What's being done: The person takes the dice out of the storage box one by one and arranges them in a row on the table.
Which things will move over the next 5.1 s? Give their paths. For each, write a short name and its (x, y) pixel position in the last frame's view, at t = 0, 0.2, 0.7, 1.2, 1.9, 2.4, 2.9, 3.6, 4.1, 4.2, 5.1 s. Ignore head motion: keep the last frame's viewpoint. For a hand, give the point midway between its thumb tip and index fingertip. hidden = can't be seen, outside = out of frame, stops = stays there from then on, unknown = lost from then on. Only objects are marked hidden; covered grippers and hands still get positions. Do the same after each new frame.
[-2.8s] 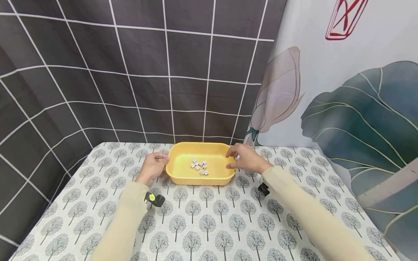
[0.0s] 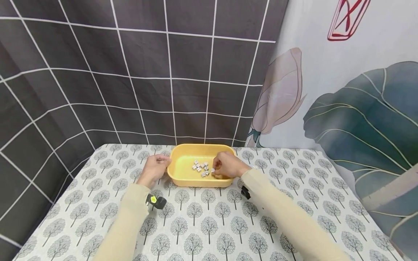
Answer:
small white die: (213, 170) (216, 168) (222, 165) (231, 161) (242, 158) (248, 159) (253, 161) (258, 164) stops
right hand: (216, 174) (219, 171) (226, 168) (234, 165) (246, 162) (252, 162) (257, 164) (262, 166) stops

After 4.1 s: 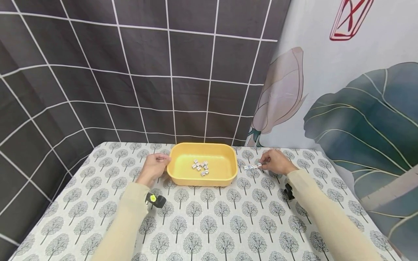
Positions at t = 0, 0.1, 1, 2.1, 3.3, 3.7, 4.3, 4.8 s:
right hand: (263, 167) (263, 168) (261, 166) (239, 156) (217, 169) (214, 172) (207, 172) (206, 170)

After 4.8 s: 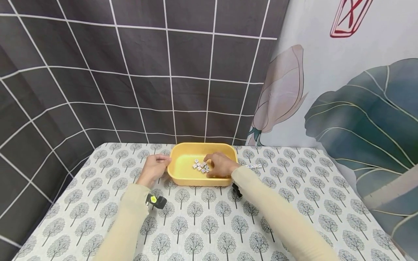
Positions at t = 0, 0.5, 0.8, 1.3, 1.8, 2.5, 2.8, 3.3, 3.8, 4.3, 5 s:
small white die: (206, 165) (208, 166) (209, 168) (210, 168) (211, 166) (222, 159) (227, 157) (239, 155) (251, 156) (260, 158) (264, 163)
right hand: (207, 170) (209, 172) (213, 171) (215, 171) (215, 169) (225, 162) (231, 160) (242, 159) (254, 160) (263, 162) (268, 166)

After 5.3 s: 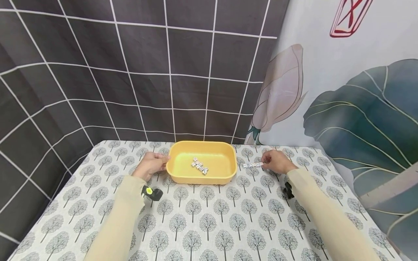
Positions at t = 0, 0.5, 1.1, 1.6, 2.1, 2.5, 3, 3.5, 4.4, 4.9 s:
right hand: (266, 167) (265, 166) (256, 159) (244, 157) (232, 157) (223, 159) (213, 168) (210, 173) stops

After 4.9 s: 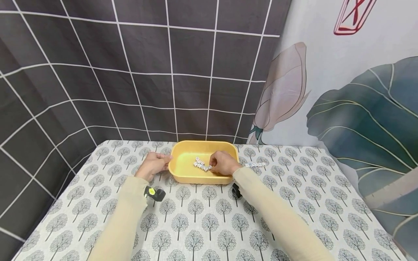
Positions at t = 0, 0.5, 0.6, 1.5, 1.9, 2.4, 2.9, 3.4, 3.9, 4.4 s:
small white die: (210, 167) (212, 164) (214, 163) (224, 158) (229, 157) (237, 156) (246, 156) (257, 157) (263, 159) (267, 161)
right hand: (213, 170) (215, 167) (216, 167) (227, 161) (233, 160) (240, 159) (250, 158) (260, 160) (267, 162) (270, 164)

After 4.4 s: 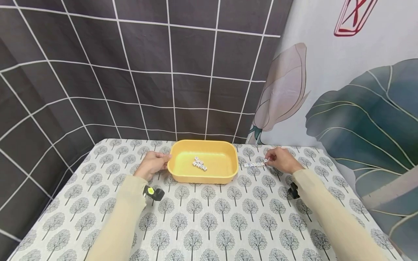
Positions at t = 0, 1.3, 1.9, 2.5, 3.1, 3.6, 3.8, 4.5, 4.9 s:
right hand: (269, 163) (269, 162) (256, 155) (239, 155) (223, 157) (212, 163) (210, 165) (208, 171) (207, 172)

